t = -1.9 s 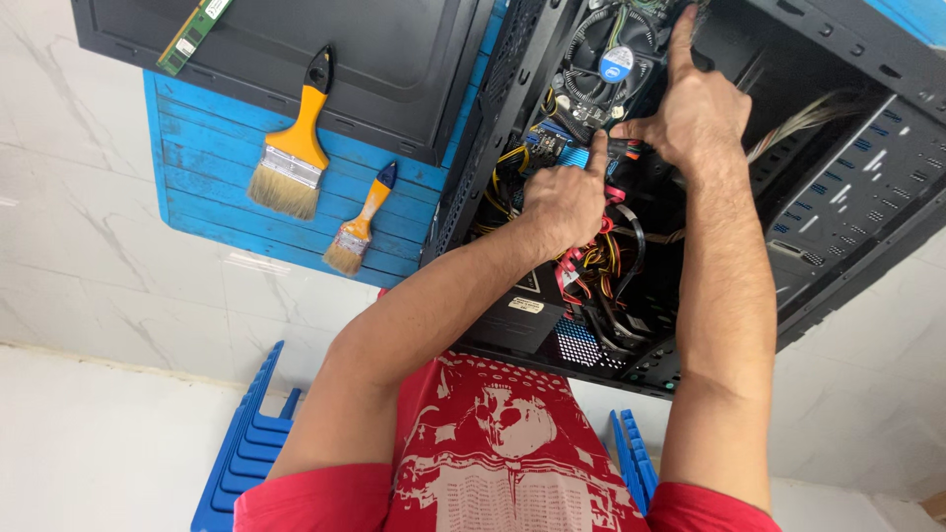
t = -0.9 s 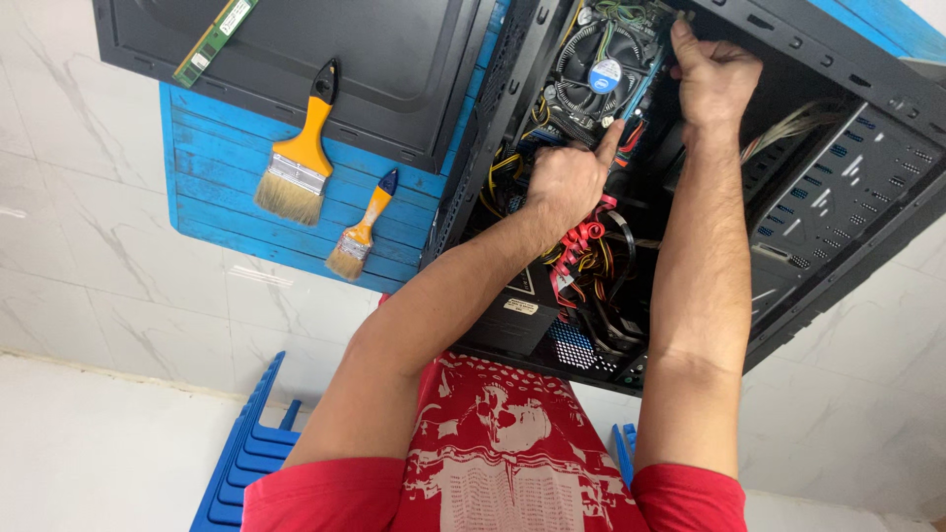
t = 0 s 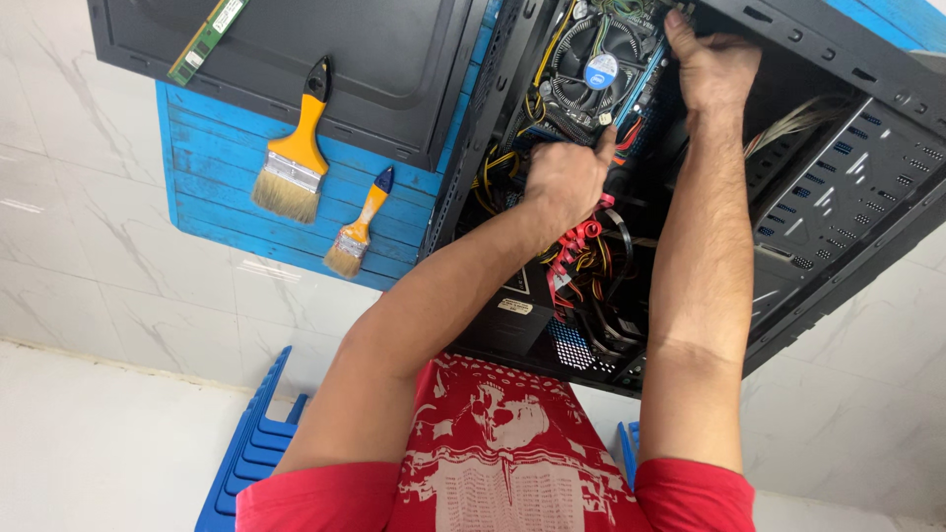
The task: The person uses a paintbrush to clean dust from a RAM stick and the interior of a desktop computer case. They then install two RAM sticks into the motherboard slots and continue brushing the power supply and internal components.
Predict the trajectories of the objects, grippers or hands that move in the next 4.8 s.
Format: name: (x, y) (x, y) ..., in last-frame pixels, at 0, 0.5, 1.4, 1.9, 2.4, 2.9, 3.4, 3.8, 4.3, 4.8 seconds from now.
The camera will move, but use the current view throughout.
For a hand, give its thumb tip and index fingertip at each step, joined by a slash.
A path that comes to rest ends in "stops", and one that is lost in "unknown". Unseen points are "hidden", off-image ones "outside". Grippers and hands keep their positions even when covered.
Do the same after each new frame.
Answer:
left hand: (583, 183)/(611, 125) (599, 176)/(605, 137) (574, 240)/(581, 168) (561, 274)/(562, 232) (557, 276)/(559, 228) (557, 275)/(561, 228) (557, 275)/(562, 227) (559, 276)/(555, 247) (563, 239)/(579, 163) (561, 237)/(579, 158)
right hand: (669, 16)/(684, 57) (666, 20)/(686, 51) (650, 70)/(681, 35) (592, 180)/(613, 133) (592, 171)/(617, 145) (592, 169)/(616, 142) (608, 164)/(625, 151) (597, 170)/(620, 144) (603, 142)/(637, 139) (594, 151)/(639, 146)

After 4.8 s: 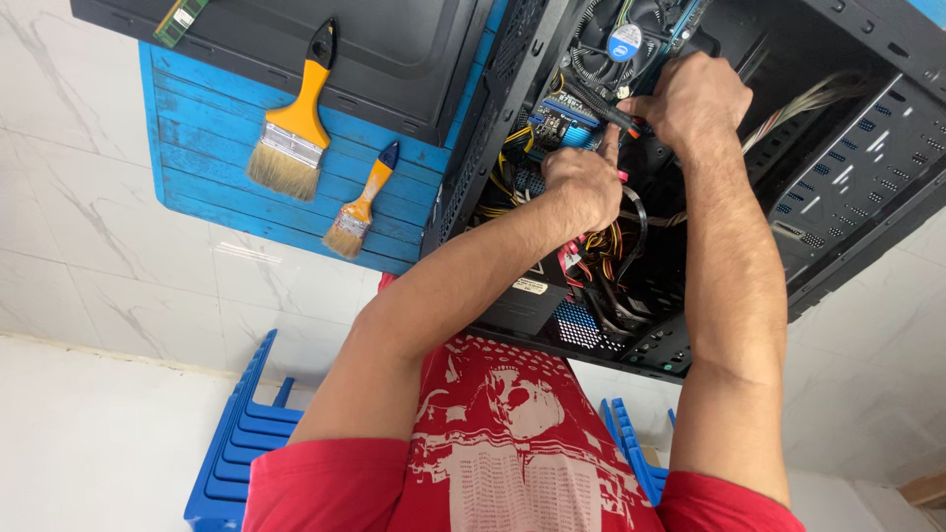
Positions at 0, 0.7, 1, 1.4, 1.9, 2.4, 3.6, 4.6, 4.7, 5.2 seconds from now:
green RAM stick: (183, 15) (183, 15) (183, 15) outside (464, 53) (684, 228) (788, 13) hidden hidden hidden
left hand: (585, 206)/(604, 122) (605, 219)/(612, 133) (510, 252)/(531, 204) (249, 27)/outside (417, 147)/(399, 104) (676, 258)/(677, 217) (633, 158)/(658, 77) (614, 162)/(650, 72) (614, 162)/(650, 72) (617, 160)/(642, 76)
right hand: (619, 116)/(665, 110) (665, 135)/(705, 140) (625, 196)/(650, 181) (475, 260)/(497, 229) (552, 293)/(560, 268) (714, 246)/(708, 241) (798, 40)/(797, 39) (748, 18)/(753, 12) (740, 20)/(748, 14) (735, 27)/(735, 34)

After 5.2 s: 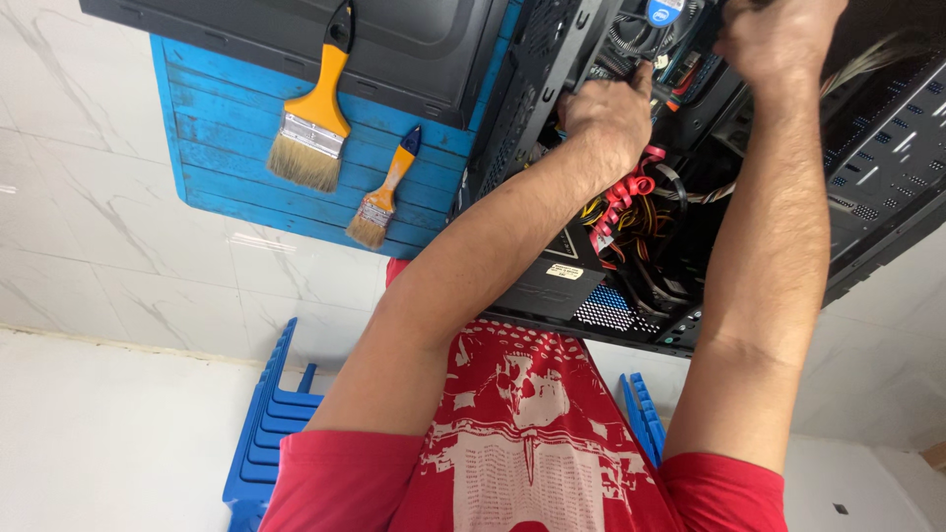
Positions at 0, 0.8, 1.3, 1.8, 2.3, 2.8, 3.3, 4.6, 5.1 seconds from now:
left hand: (613, 149)/(641, 60) (613, 146)/(639, 65) (611, 148)/(637, 64) (612, 152)/(637, 62) (613, 152)/(637, 64) (618, 142)/(637, 67) (606, 142)/(642, 67) (656, 80)/(650, 86) (650, 79)/(642, 85)
right hand: (742, 7)/(742, 14) (736, 7)/(730, 13) (736, 4)/(740, 10) (747, 5)/(748, 21) (729, 6)/(749, 27) (727, 25)/(750, 34) (731, 23)/(728, 30) (725, 46)/(717, 51) (716, 48)/(708, 61)

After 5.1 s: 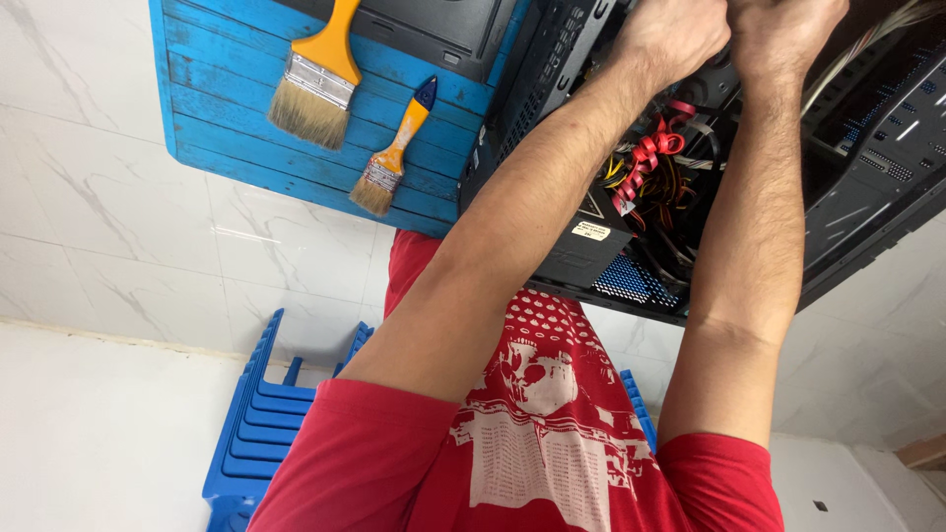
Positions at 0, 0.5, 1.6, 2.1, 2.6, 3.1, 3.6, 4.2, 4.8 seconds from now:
left hand: (688, 27)/(680, 34) (681, 29)/(673, 37) (684, 31)/(672, 38) (678, 33)/(668, 39) (677, 35)/(667, 41) (673, 34)/(661, 43) (678, 36)/(664, 44) (663, 71)/(677, 22) (651, 143)/(666, 105)
right hand: outside/(755, 3) outside outside (742, 0)/outside (723, 26)/outside (724, 19)/outside (710, 33)/outside (712, 28)/outside (709, 43)/outside

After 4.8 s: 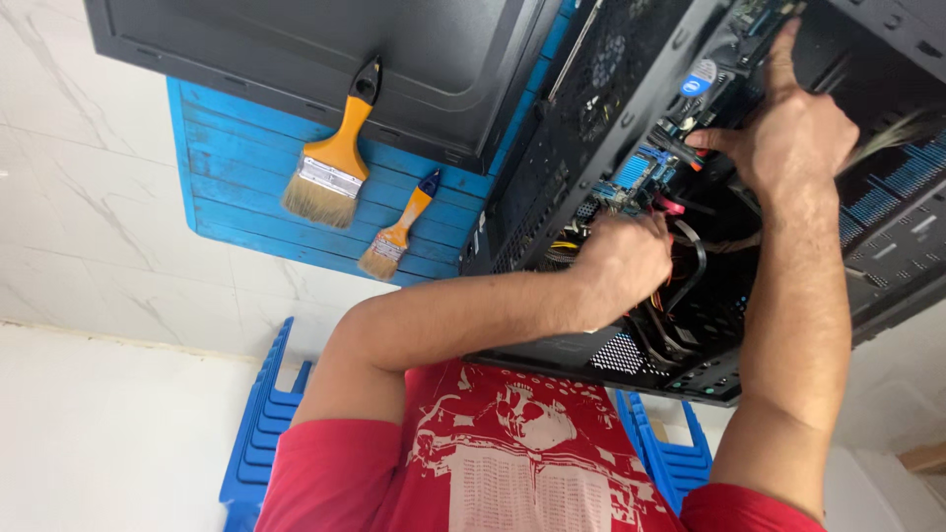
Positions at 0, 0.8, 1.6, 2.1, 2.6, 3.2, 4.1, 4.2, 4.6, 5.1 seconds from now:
green RAM stick: hidden hidden (752, 89) (744, 90) (778, 96) (775, 222) (808, 222) (809, 222) (810, 197) (832, 194)
left hand: (633, 254)/(647, 220) (636, 265)/(657, 231) (634, 268)/(640, 246) (632, 267)/(633, 261) (662, 241)/(665, 222) (768, 226)/(759, 212) (740, 264)/(739, 256) (739, 267)/(738, 258) (730, 240)/(729, 234) (732, 184)/(746, 180)
right hand: (692, 155)/(805, 24) (739, 95)/(750, 92) (752, 105)/(750, 108) (742, 110)/(744, 111) (777, 111)/(773, 119) (766, 239)/(769, 232) (796, 240)/(796, 240) (797, 238)/(797, 239) (818, 239)/(841, 225) (845, 195)/(839, 180)

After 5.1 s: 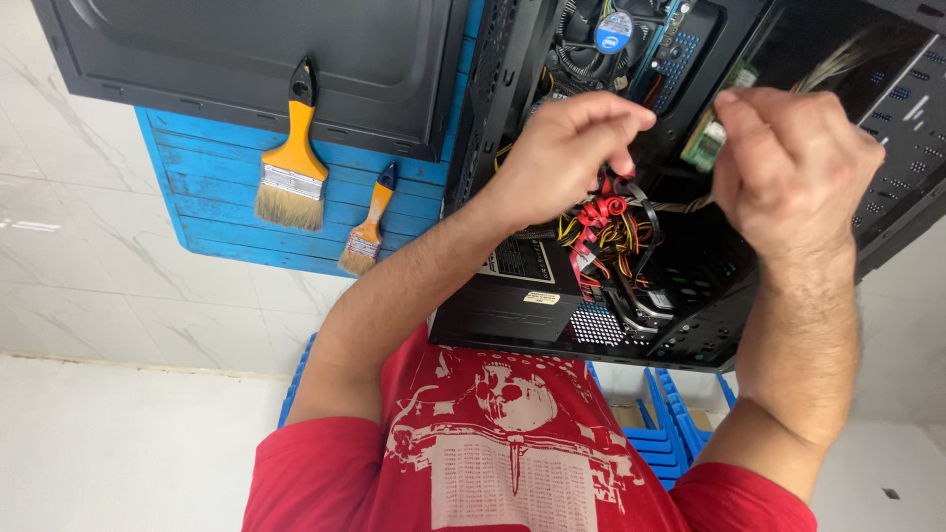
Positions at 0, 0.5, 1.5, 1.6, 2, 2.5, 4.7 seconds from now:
green RAM stick: (717, 118) (712, 46) (666, 55) (661, 55) (651, 54) (661, 48) hidden
left hand: (630, 127)/(649, 123) (581, 199)/(613, 110) (582, 186)/(612, 87) (581, 194)/(608, 94) (581, 204)/(605, 100) (573, 236)/(581, 133) (604, 105)/(601, 107)
right hand: (734, 119)/(715, 101) (710, 56)/(726, 58) (701, 30)/(694, 40) (698, 33)/(694, 40) (675, 44)/(682, 46) (684, 42)/(688, 43) (681, 58)/(668, 70)

